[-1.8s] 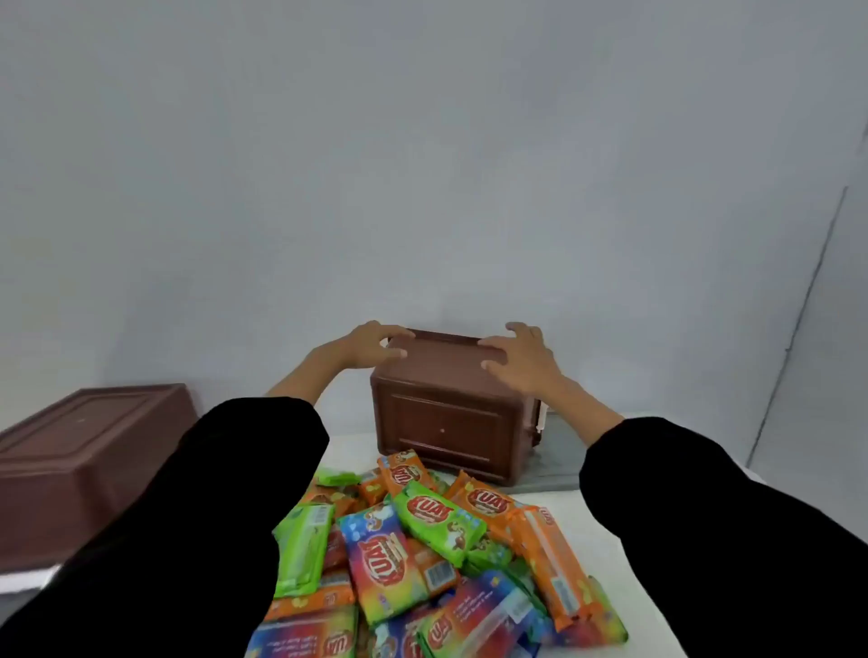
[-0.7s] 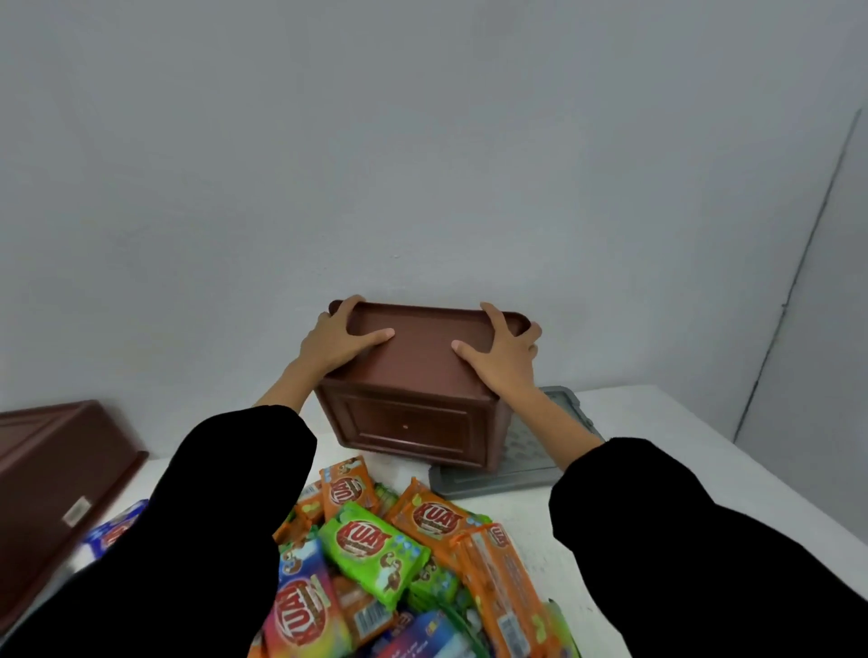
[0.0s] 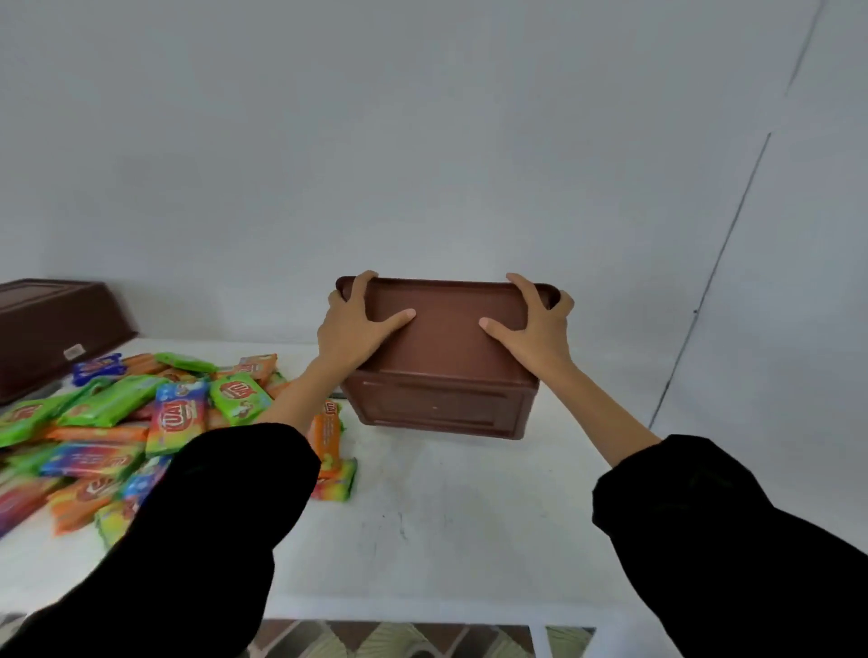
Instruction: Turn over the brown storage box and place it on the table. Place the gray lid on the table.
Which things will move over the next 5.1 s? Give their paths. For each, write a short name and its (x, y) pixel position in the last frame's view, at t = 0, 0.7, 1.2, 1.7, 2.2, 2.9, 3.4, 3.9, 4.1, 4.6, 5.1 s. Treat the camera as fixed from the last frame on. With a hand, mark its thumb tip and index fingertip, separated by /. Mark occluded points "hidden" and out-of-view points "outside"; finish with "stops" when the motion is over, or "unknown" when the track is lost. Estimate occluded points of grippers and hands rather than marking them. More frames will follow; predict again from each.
brown storage box: (445, 355) (501, 496) (506, 517) (477, 484) (477, 474) (469, 476) (446, 481) stops
gray lid: (403, 369) (403, 369) (403, 369) (403, 369) (403, 369) (403, 369) (403, 369) (408, 370) (409, 373) (438, 309) (459, 312)
left hand: (411, 307)/(374, 271) (466, 526)/(411, 470) (377, 533)/(325, 478) (416, 442)/(395, 382) (416, 434)/(397, 377) (415, 420)/(396, 367) (386, 327)/(375, 313) (386, 363)/(359, 352) (389, 367)/(363, 356) (411, 324)/(380, 281) (433, 333)/(406, 287)
right hand: (483, 316)/(511, 271) (588, 497)/(607, 442) (640, 509)/(637, 452) (556, 438)/(561, 387) (605, 421)/(590, 412) (541, 425)/(561, 381) (479, 334)/(483, 313) (441, 367)/(457, 354) (435, 370)/(452, 360) (470, 323)/(490, 279) (490, 329)/(512, 288)

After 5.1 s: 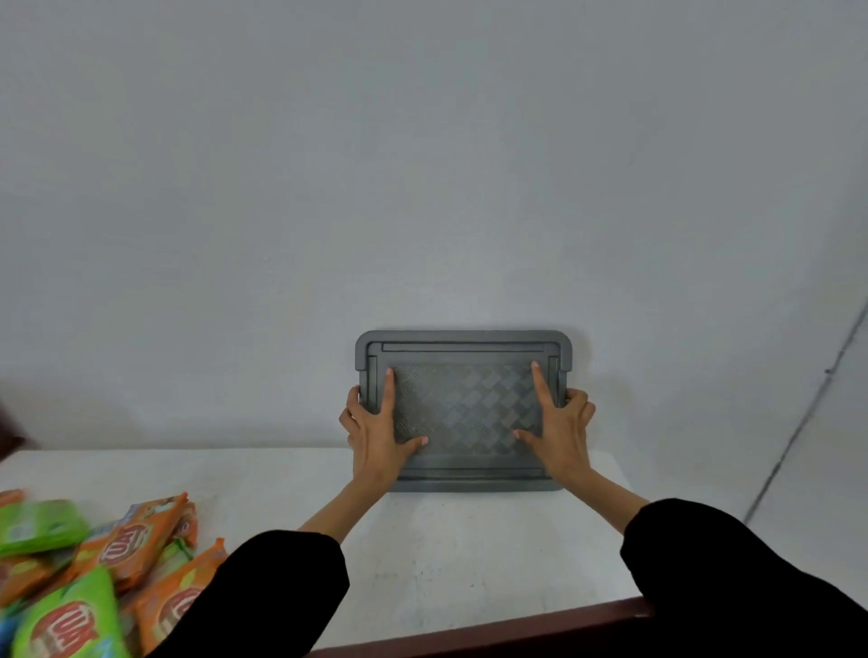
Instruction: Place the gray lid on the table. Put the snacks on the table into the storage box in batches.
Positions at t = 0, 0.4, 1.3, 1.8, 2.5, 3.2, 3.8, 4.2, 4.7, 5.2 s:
green snack pack: (68, 624) (68, 624) (68, 624) outside (116, 575) outside outside outside outside outside
left hand: (428, 435)/(383, 367) (429, 434)/(382, 367) (173, 490)/(164, 440) outside outside outside outside outside outside outside/(408, 626)
right hand: (513, 425)/(545, 360) (513, 425)/(542, 367) (311, 448)/(314, 371) outside/(7, 630) (54, 652)/(134, 493) outside/(485, 605) outside outside outside outside

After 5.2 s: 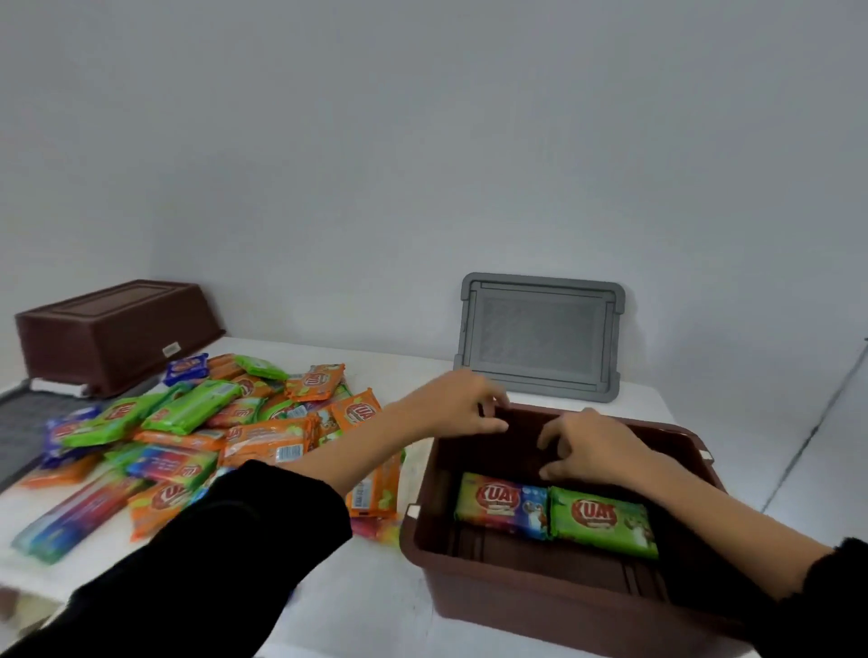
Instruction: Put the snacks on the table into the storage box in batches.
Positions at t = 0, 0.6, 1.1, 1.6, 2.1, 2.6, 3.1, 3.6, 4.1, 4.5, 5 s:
orange snack pack: (269, 442) (275, 445) (279, 441) (385, 340) (522, 488) (521, 504) (494, 503) stops
orange snack pack: (376, 486) (366, 482) (374, 468) (519, 348) (600, 499) (591, 515) (606, 525) stops
rainbow snack pack: (279, 487) (279, 487) (279, 487) (279, 487) (279, 487) (279, 487) (279, 487) (279, 487) (274, 488) (252, 415) (461, 402)
rainbow snack pack: (377, 529) (377, 529) (377, 529) (377, 529) (377, 529) (377, 529) (377, 529) (377, 529) (368, 514) (350, 424) (557, 397)
left hand: (508, 426)/(507, 406) (277, 459)/(291, 413) (277, 456)/(305, 403) (387, 370)/(409, 309) (529, 512)/(560, 456) (527, 522)/(536, 477) (524, 434)/(520, 417) (286, 483)/(289, 434) (283, 512)/(296, 447) (260, 441)/(266, 383) (469, 434)/(490, 375)
right hand: (537, 473)/(535, 440) (335, 467)/(357, 416) (340, 456)/(360, 395) (498, 358)/(485, 282) (614, 531)/(563, 459) (588, 512)/(562, 471) (557, 462)/(557, 430) (344, 464)/(356, 437) (347, 540)/(365, 511) (325, 440)/(351, 410) (537, 418)/(541, 371)

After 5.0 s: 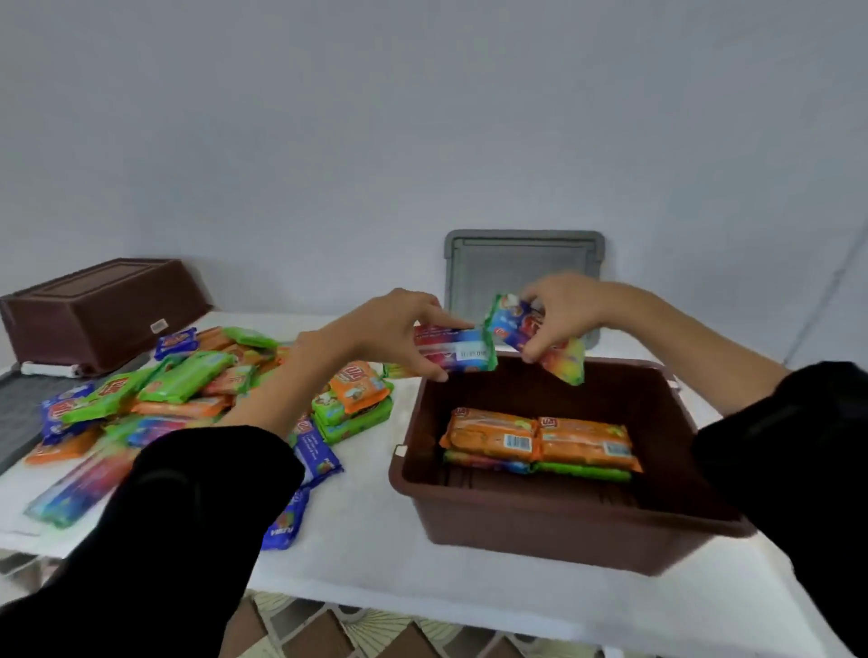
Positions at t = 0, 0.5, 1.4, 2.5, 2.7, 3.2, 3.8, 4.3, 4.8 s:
rainbow snack pack: (445, 350) (513, 429) (495, 429) (495, 429) (495, 429) (495, 429) hidden hidden hidden
rainbow snack pack: (536, 339) (575, 432) (582, 436) (582, 436) (582, 436) (582, 436) hidden hidden hidden
orange snack pack: (274, 404) (274, 404) (274, 404) (299, 345) (365, 309) (509, 409) (500, 431) stops
orange snack pack: (358, 384) (358, 384) (358, 384) (378, 328) (451, 309) (601, 404) (598, 436) stops
left hand: (453, 378)/(472, 324) (511, 443)/(541, 404) (337, 332)/(344, 321) (304, 371)/(305, 324) (369, 333)/(378, 289) (510, 431)/(532, 379) (511, 388)/(509, 371) (271, 442)/(281, 407) (257, 474)/(269, 426)
right hand: (517, 360)/(521, 317) (582, 448)/(568, 396) (408, 312)/(407, 301) (351, 334)/(350, 295) (433, 319)/(415, 271) (598, 432)/(547, 377) (537, 393)/(513, 346) (345, 398)/(312, 369) (354, 424)/(310, 406)

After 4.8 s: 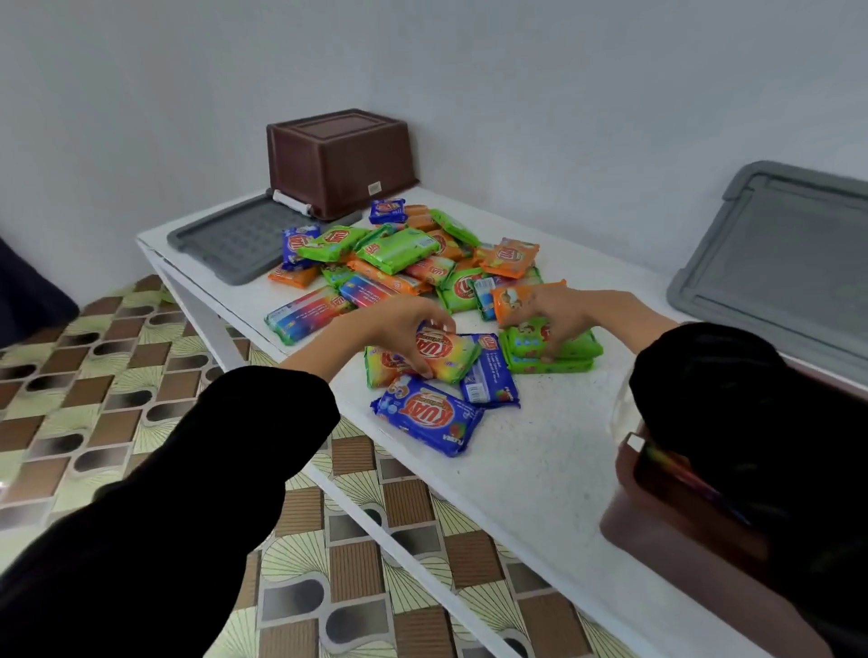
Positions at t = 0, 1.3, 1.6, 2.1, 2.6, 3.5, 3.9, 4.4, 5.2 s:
rainbow snack pack: (441, 351) (790, 451) (782, 448) (764, 430) stops
green snack pack: (549, 341) outside outside outside stops
blue snack pack: (427, 412) (427, 412) (427, 412) (427, 412) (427, 412) (431, 409) (474, 315) (786, 434) (729, 545)
blue snack pack: (487, 369) (487, 369) (487, 369) (487, 369) (487, 369) (500, 371) (603, 279) outside (813, 608)
left hand: (437, 372)/(456, 329) (780, 484)/(820, 423) (783, 477)/(831, 427) (682, 309)/(679, 294) (429, 404)/(438, 361) (434, 437)/(458, 385) (490, 347)/(505, 289) (857, 505)/outside (698, 565)/(725, 494)
right hand: (539, 362)/(496, 322) outside/(850, 421) outside/(843, 436) (741, 335)/(724, 292) (462, 372)/(457, 314) (475, 386)/(460, 318) (572, 299)/(566, 219) outside (865, 613)/(780, 525)

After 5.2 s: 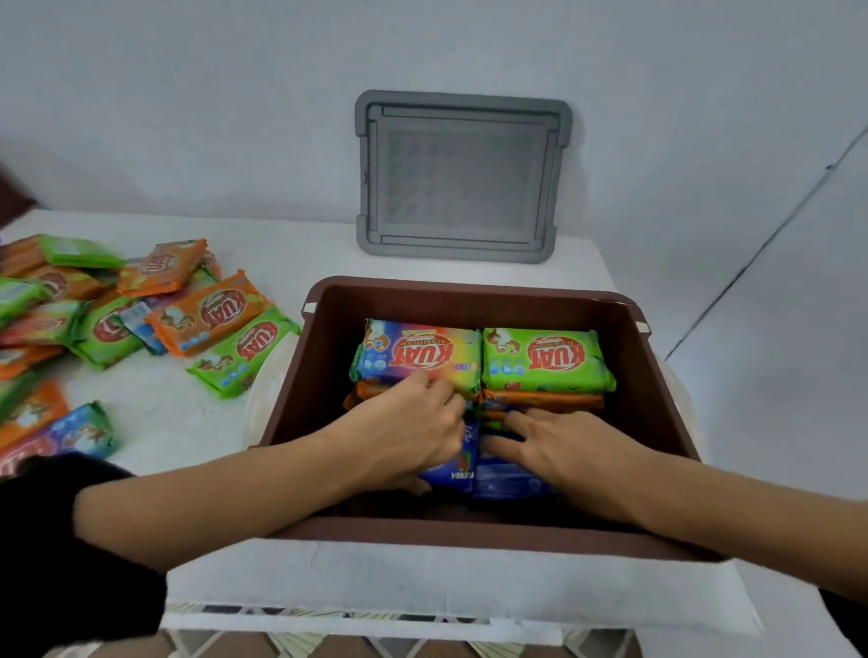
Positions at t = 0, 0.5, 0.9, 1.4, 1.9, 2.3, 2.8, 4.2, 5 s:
blue snack pack: (445, 461) (436, 464) (415, 457) (415, 457) (415, 457) (415, 457) (415, 457) hidden hidden
blue snack pack: (509, 475) (505, 463) (511, 452) (511, 452) (511, 452) (511, 452) (511, 452) hidden hidden
orange snack pack: (210, 312) (210, 312) (210, 312) (210, 312) (219, 313) (224, 308) (221, 297) (430, 460) (400, 446)
green snack pack: (244, 351) (244, 351) (244, 351) (244, 351) (245, 355) (259, 356) (269, 304) (526, 455) (480, 436)
left hand: (408, 508)/(418, 424) (435, 480)/(455, 411) (469, 449)/(475, 404) (195, 287)/(199, 262) (240, 321)/(240, 260) (240, 317)/(247, 263) (242, 307)/(240, 251) (423, 474)/(480, 421) (37, 355)/(40, 305)
right hand: (530, 460)/(466, 424) (531, 471)/(481, 414) (494, 445)/(452, 401) (272, 287)/(231, 262) (282, 356)/(218, 350) (290, 359)/(233, 353) (295, 318)/(256, 306) (563, 475)/(520, 437) (212, 264)/(151, 232)

